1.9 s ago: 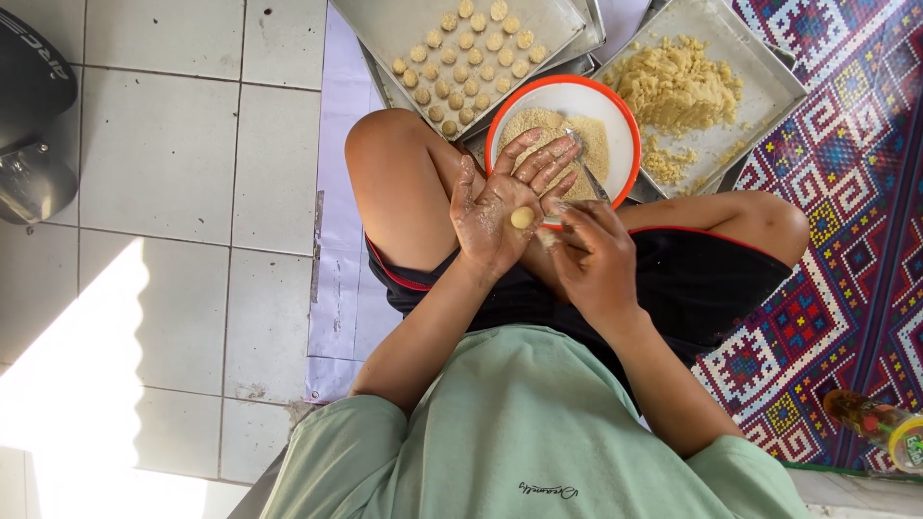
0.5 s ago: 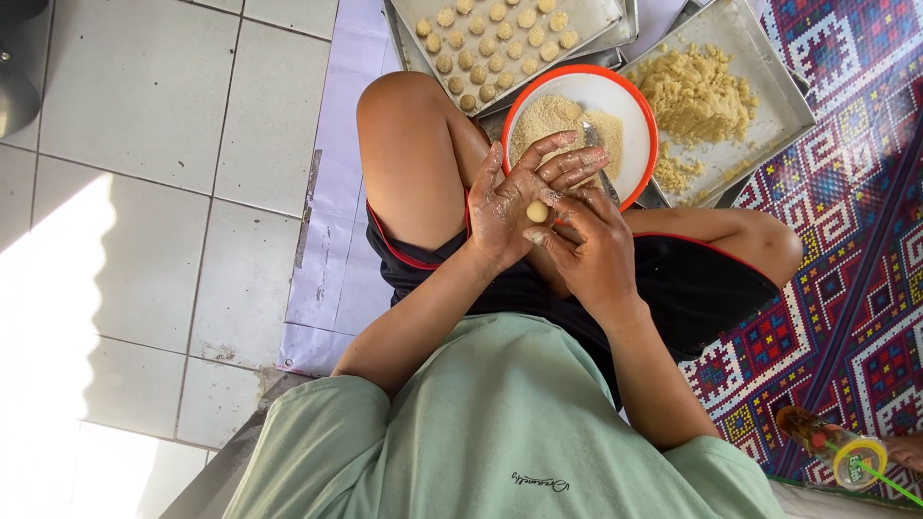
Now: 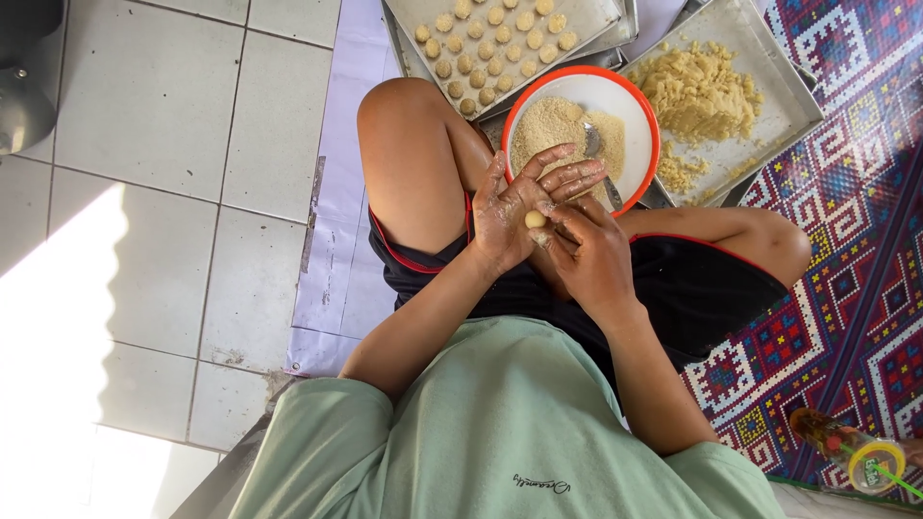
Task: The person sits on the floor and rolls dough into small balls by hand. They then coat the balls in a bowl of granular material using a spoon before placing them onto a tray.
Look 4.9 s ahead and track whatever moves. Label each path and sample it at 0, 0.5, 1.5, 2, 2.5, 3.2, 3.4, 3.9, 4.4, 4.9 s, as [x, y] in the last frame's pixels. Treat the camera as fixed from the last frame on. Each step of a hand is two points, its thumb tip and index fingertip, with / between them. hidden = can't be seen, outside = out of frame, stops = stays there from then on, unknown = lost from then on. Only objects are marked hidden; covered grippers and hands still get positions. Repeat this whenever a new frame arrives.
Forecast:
small round dough ball: [535, 219] [526, 222] [518, 211] [521, 209] [522, 212] [519, 191] [520, 182] [555, 146] [555, 146] hidden
metal spoon: [600, 160] [600, 160] [600, 160] [600, 160] [600, 160] [600, 160] [600, 160] [609, 165] [605, 152] [582, 153]
left hand: [492, 154]/[570, 145] [482, 160]/[550, 154] [467, 153]/[544, 140] [471, 154]/[548, 133] [478, 141]/[560, 129] [466, 137]/[535, 124] [481, 132]/[537, 123] [496, 71]/[547, 66] [487, 97]/[527, 92] [480, 106]/[517, 94]
right hand: [530, 230]/[543, 210] [526, 237]/[534, 215] [509, 229]/[530, 202] [506, 256]/[526, 203] [495, 279]/[515, 217] [564, 217]/[575, 181] [606, 203]/[610, 181] [611, 199]/[613, 180] [622, 190]/[612, 163] [598, 176]/[588, 160]

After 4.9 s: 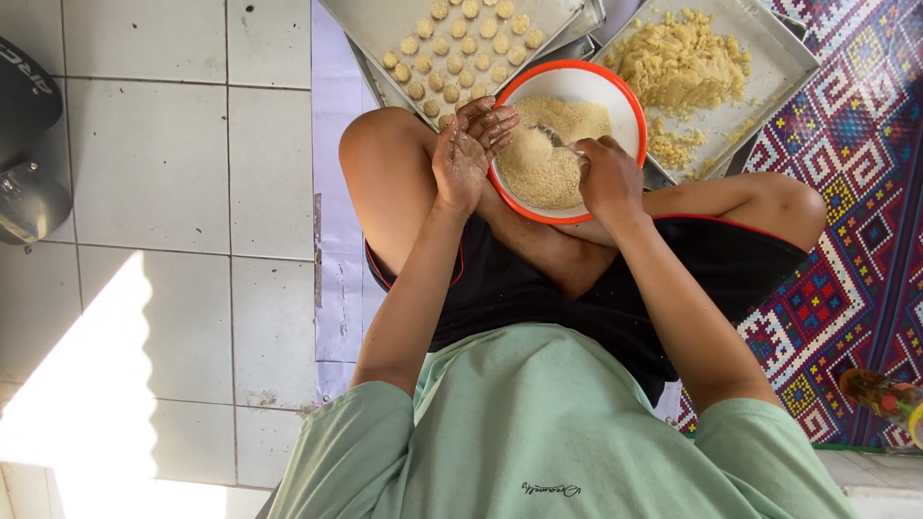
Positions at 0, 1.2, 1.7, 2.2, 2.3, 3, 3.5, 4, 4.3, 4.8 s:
metal spoon: [564, 144] [566, 190] [580, 182] [568, 159] [597, 162] [600, 118] [569, 139] [581, 138] [563, 160] [546, 176]
right hand: [584, 164]/[572, 150] [572, 197]/[565, 192] [599, 191]/[593, 184] [587, 173]/[578, 164] [616, 173]/[610, 167] [616, 132]/[614, 128] [579, 142]/[568, 137] [587, 162]/[583, 161] [564, 171]/[556, 167] [547, 178]/[545, 176]

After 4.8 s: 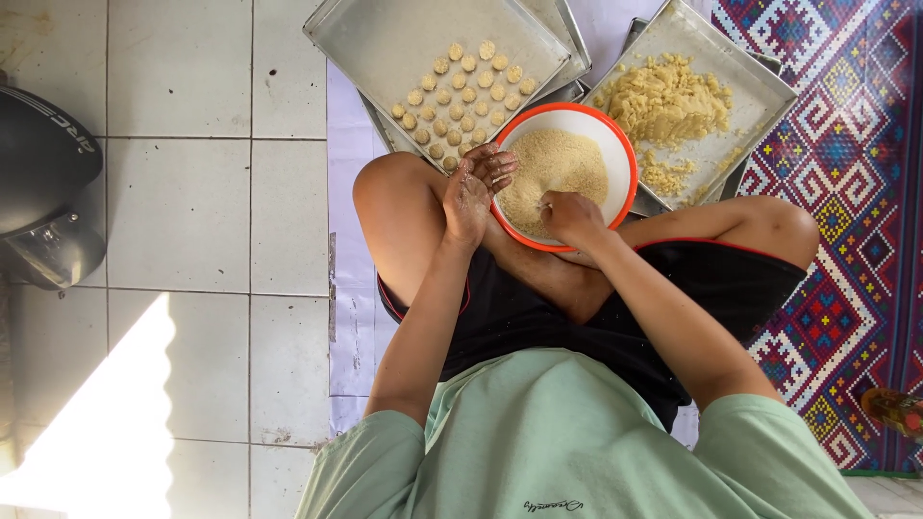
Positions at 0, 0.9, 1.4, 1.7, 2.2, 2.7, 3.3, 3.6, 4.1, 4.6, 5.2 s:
metal spoon: [544, 206] [556, 185] [602, 154] [558, 163] [552, 206] [561, 212] [580, 184] [544, 212] [530, 199] [555, 191] [575, 165]
crumb-coated dough ball: [547, 221] [547, 221] [547, 221] [547, 221] [547, 221] [547, 221] [547, 221] [523, 197] [536, 212] [547, 225] [547, 225]
right hand: [545, 208]/[543, 206] [556, 192]/[548, 188] [614, 184]/[618, 173] [573, 179]/[564, 175] [559, 206]/[550, 205] [567, 213]/[558, 215] [597, 194]/[597, 193] [543, 216]/[542, 212] [540, 208]/[538, 209] [557, 198]/[548, 201] [588, 185]/[584, 184]

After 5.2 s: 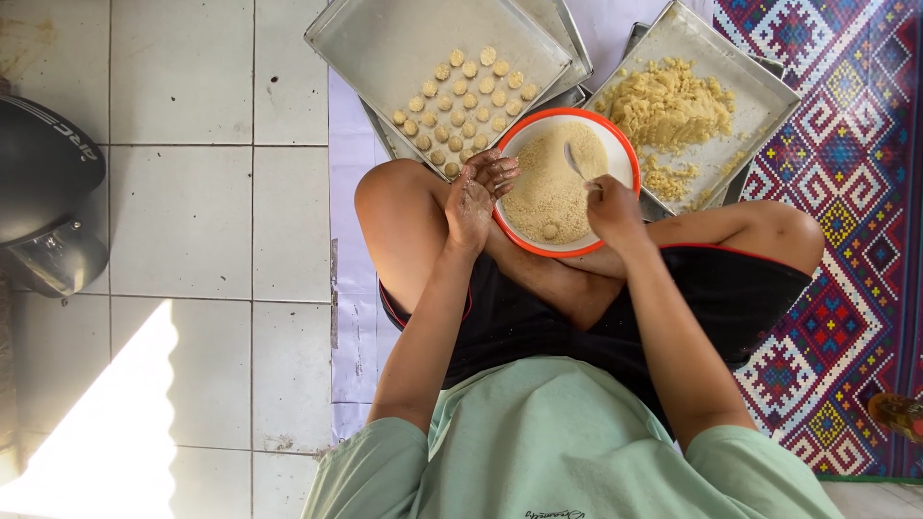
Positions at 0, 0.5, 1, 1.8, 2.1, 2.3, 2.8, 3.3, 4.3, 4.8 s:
metal spoon: [578, 169] [583, 172] [590, 155] [577, 201] [546, 186] [576, 192] [547, 183] [543, 152] [576, 171] [558, 188]
right hand: [592, 189]/[587, 188] [588, 182]/[592, 180] [607, 175]/[602, 174] [589, 207]/[588, 210] [561, 196]/[555, 197] [598, 202]/[595, 203] [563, 195]/[557, 194] [569, 177]/[555, 165] [592, 189]/[585, 181] [561, 195]/[550, 190]

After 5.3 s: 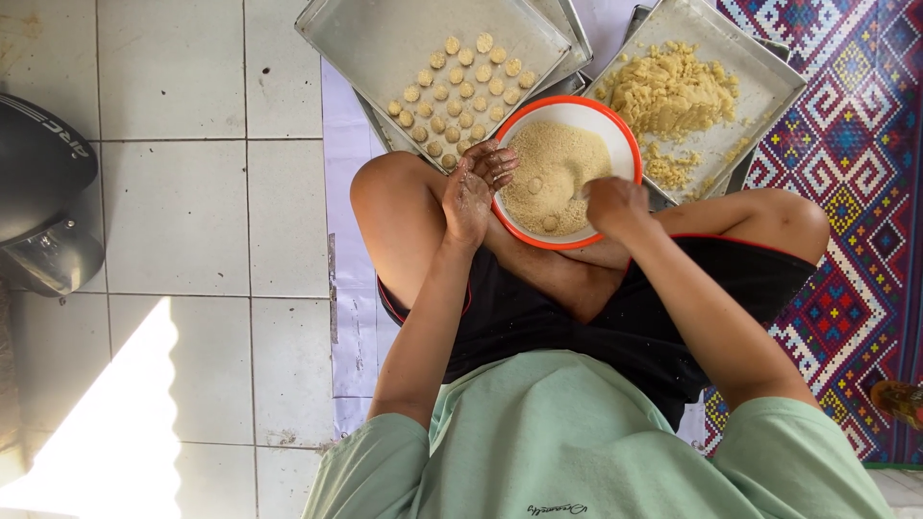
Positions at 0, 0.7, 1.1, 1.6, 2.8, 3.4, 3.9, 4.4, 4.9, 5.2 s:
metal spoon: [580, 196] [597, 149] [563, 170] [583, 151] [572, 174] [563, 178] [609, 159] [572, 156] [560, 186] [578, 153]
right hand: [596, 202]/[586, 198] [615, 166]/[611, 159] [570, 182]/[557, 172] [602, 174]/[595, 165] [587, 187]/[582, 181] [560, 182]/[556, 178] [623, 185]/[622, 177] [589, 172]/[580, 164] [564, 192]/[556, 187] [593, 171]/[584, 164]

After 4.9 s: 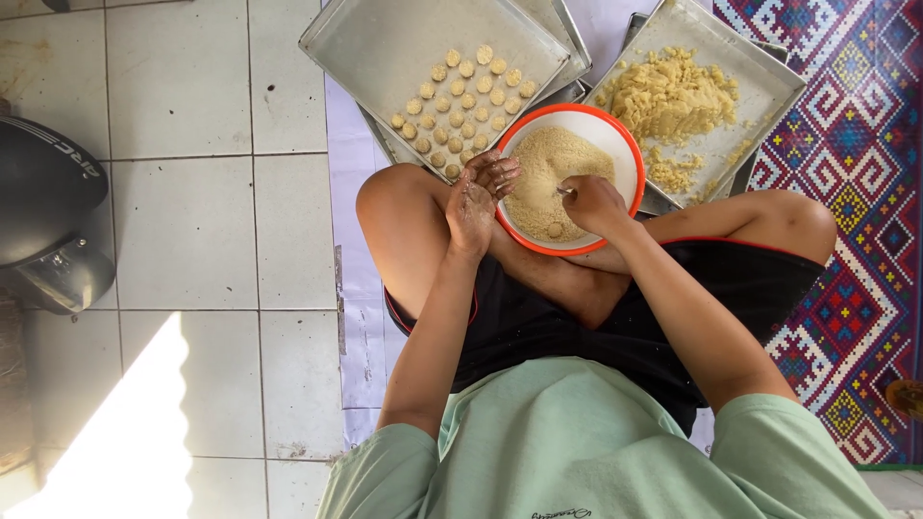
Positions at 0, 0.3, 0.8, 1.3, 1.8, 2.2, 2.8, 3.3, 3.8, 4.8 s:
small round dough ball: hidden hidden [532, 185] [520, 200] [520, 200] [520, 200] [520, 200] [520, 200] [520, 200] hidden
metal spoon: [562, 192] [580, 159] [570, 186] [567, 171] [548, 182] [538, 211] [535, 213] [594, 159] [571, 184] [573, 177]
right hand: [567, 197]/[559, 192] [595, 176]/[586, 169] [576, 191]/[565, 188] [575, 176]/[560, 170] [579, 191]/[563, 186] [557, 219]/[551, 218] [566, 225]/[551, 221] [620, 184]/[610, 171] [576, 197]/[562, 187] [602, 187]/[589, 183]

